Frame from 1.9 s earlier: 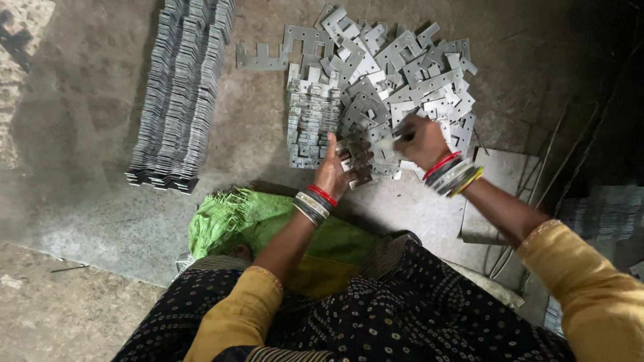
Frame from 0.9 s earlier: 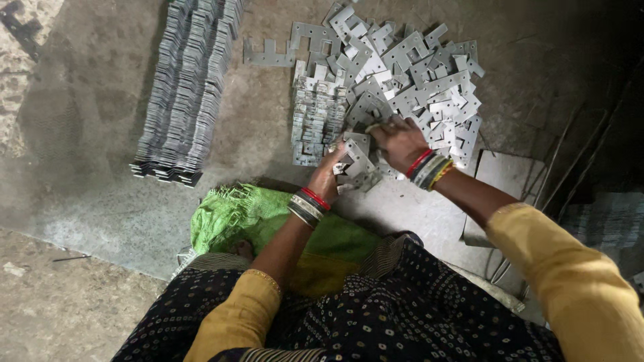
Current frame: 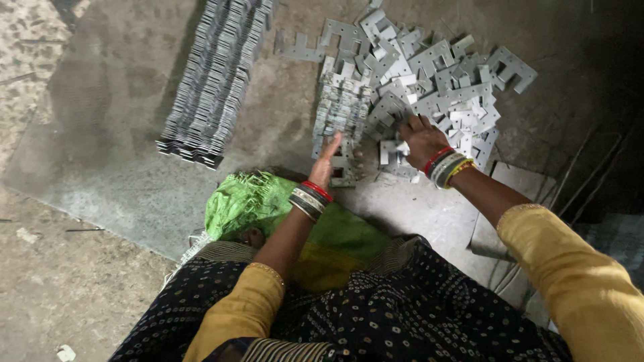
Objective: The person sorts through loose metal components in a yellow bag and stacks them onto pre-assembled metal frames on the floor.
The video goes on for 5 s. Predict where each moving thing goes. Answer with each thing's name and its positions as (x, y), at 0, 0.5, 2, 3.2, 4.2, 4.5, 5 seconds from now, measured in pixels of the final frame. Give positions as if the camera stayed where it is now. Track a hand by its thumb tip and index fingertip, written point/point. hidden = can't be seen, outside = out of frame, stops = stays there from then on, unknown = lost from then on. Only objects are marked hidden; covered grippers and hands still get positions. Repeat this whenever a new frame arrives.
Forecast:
bunch of notched metal plates: (342, 162) (345, 170) (352, 167) (357, 171) (358, 175) (360, 174) (369, 175)
left hand: (335, 136)/(347, 135) (341, 144)/(351, 139) (327, 139)/(360, 146) (351, 150)/(358, 144) (351, 151)/(357, 144) (347, 152)/(360, 150) (358, 148)/(378, 151)
right hand: (411, 154)/(402, 131) (392, 139)/(376, 127) (385, 135)/(393, 110) (395, 117)/(411, 106) (391, 137)/(393, 115) (407, 157)/(396, 137) (444, 145)/(430, 136)

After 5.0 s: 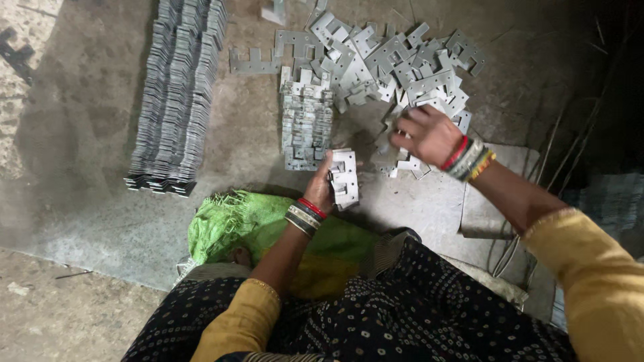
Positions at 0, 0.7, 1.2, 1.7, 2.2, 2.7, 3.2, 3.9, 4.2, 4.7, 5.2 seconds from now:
left hand: (328, 155)/(349, 153) (328, 148)/(354, 157) (330, 148)/(357, 157) (322, 147)/(355, 156) (315, 149)/(345, 156) (328, 151)/(353, 160) (332, 153)/(354, 162) (328, 163)/(339, 158) (333, 167)/(334, 161) (332, 165)/(343, 160) (340, 160)/(359, 170)
right hand: (410, 138)/(395, 131) (399, 156)/(390, 147) (422, 127)/(428, 111) (403, 148)/(419, 126) (403, 145)/(418, 129) (418, 135)/(430, 116) (411, 167)/(390, 154) (392, 151)/(377, 134) (394, 142)/(381, 131) (383, 189)/(359, 184) (433, 168)/(419, 150)

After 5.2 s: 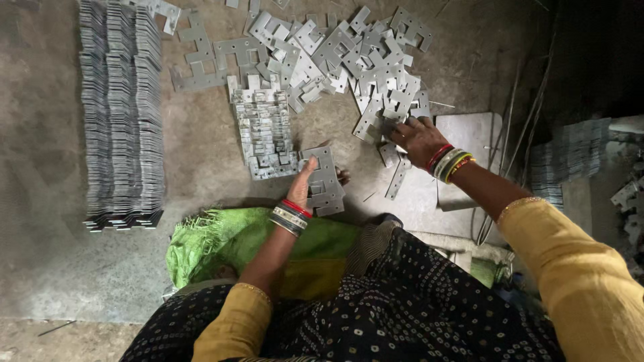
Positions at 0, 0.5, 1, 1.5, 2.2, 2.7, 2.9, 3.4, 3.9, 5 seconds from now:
left hand: (310, 158)/(332, 165) (317, 165)/(327, 164) (308, 163)/(319, 162) (307, 169)/(316, 162) (306, 167)/(317, 164) (304, 169)/(315, 165) (303, 166)/(314, 160) (297, 164)/(321, 166) (309, 165)/(325, 166) (308, 161)/(319, 158)
right hand: (407, 151)/(391, 135) (395, 132)/(388, 109) (397, 134)/(398, 119) (368, 116)/(382, 91) (368, 144)/(367, 128) (355, 108)/(367, 81) (361, 136)/(359, 111) (389, 115)/(386, 98) (383, 129)/(359, 116) (385, 150)/(369, 140)

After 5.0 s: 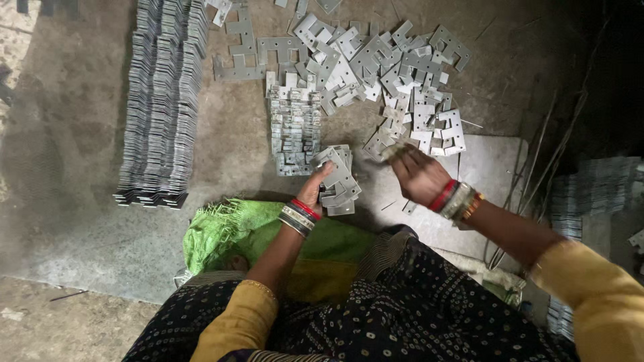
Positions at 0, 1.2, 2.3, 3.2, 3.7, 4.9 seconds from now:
bunch of notched metal plates: (338, 180) (347, 188) (348, 188) (347, 189) (351, 188) (350, 183)
left hand: (327, 166)/(339, 164) (346, 175)/(359, 181) (344, 177)/(357, 181) (341, 175)/(355, 178) stops
right hand: (405, 163)/(391, 152) (443, 138)/(467, 120) (413, 161)/(425, 142) (421, 148)/(417, 135) (430, 146)/(416, 133) (420, 165)/(431, 150)

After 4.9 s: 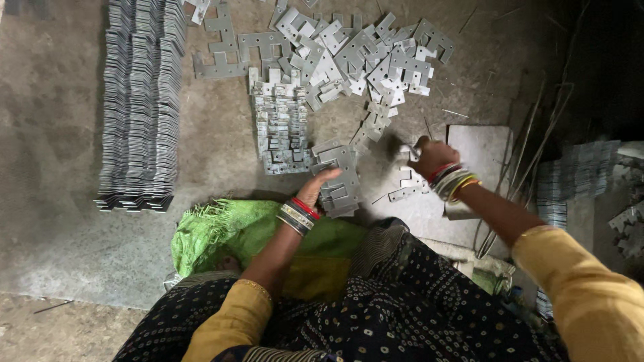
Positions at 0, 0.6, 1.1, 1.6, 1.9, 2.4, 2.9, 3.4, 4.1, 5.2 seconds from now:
bunch of notched metal plates: (339, 180) (339, 182) (322, 183) (317, 182) (317, 180) (318, 179) (330, 187) (350, 175) (358, 195) (362, 193)
left hand: (332, 173)/(343, 171) (326, 169)/(342, 171) (308, 174)/(332, 174) (302, 173)/(326, 169) (300, 175)/(319, 169) (305, 176)/(323, 173) (323, 178)/(334, 171) (355, 186)/(356, 181) (382, 183)/(355, 170) (341, 167)/(352, 154)
right hand: (409, 160)/(420, 144) (391, 164)/(391, 152) (387, 127)/(369, 114) (378, 129)/(368, 115) (374, 143)/(362, 122) (377, 136)/(370, 129) (391, 178)/(380, 160) (371, 204)/(400, 158) (371, 210)/(380, 177) (356, 214)/(382, 168)

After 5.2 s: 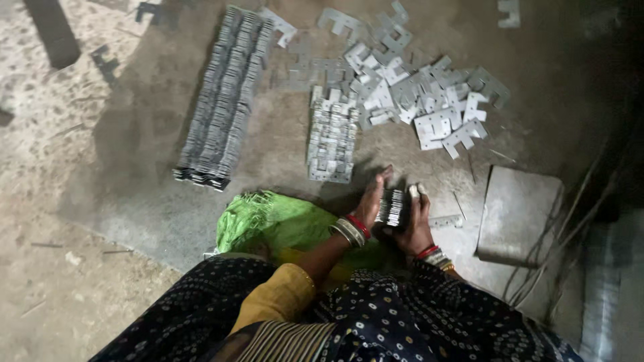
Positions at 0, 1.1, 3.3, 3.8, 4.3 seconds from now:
bunch of notched metal plates: (393, 207) (400, 166) hidden hidden hidden
long flat metal strip: (52, 32) hidden outside outside outside
left hand: (377, 177)/(390, 169) (384, 186)/(385, 165) (14, 25)/(24, 28) (27, 22)/(38, 22) (56, 57)/(64, 59)
right hand: (384, 227)/(417, 186) (409, 191)/(417, 156) unknown

